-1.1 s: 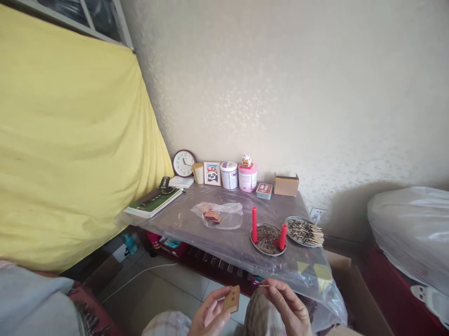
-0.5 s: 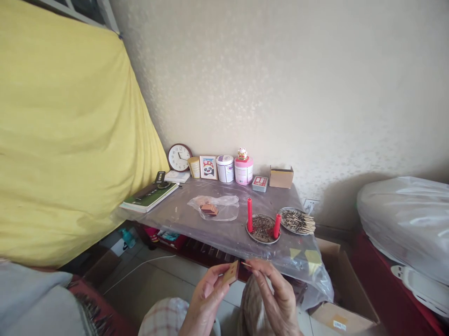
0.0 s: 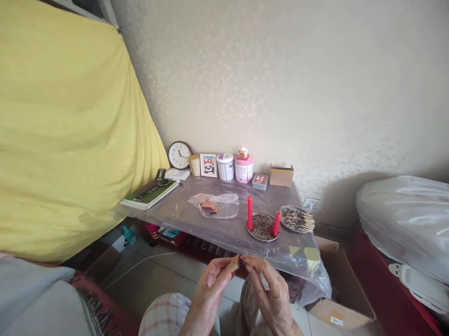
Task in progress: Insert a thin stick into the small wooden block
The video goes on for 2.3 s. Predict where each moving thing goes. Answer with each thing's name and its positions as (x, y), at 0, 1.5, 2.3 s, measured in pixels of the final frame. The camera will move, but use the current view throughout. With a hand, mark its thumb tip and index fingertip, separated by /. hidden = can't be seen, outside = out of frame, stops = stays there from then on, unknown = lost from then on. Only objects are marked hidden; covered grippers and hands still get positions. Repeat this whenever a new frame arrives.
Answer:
small tan matchbox: (233, 264) (232, 256) (228, 256)
thin wooden matchstick: (243, 261) (240, 254) (251, 256)
left hand: (229, 270)/(234, 261) (223, 260)/(231, 255) (222, 259)/(227, 255)

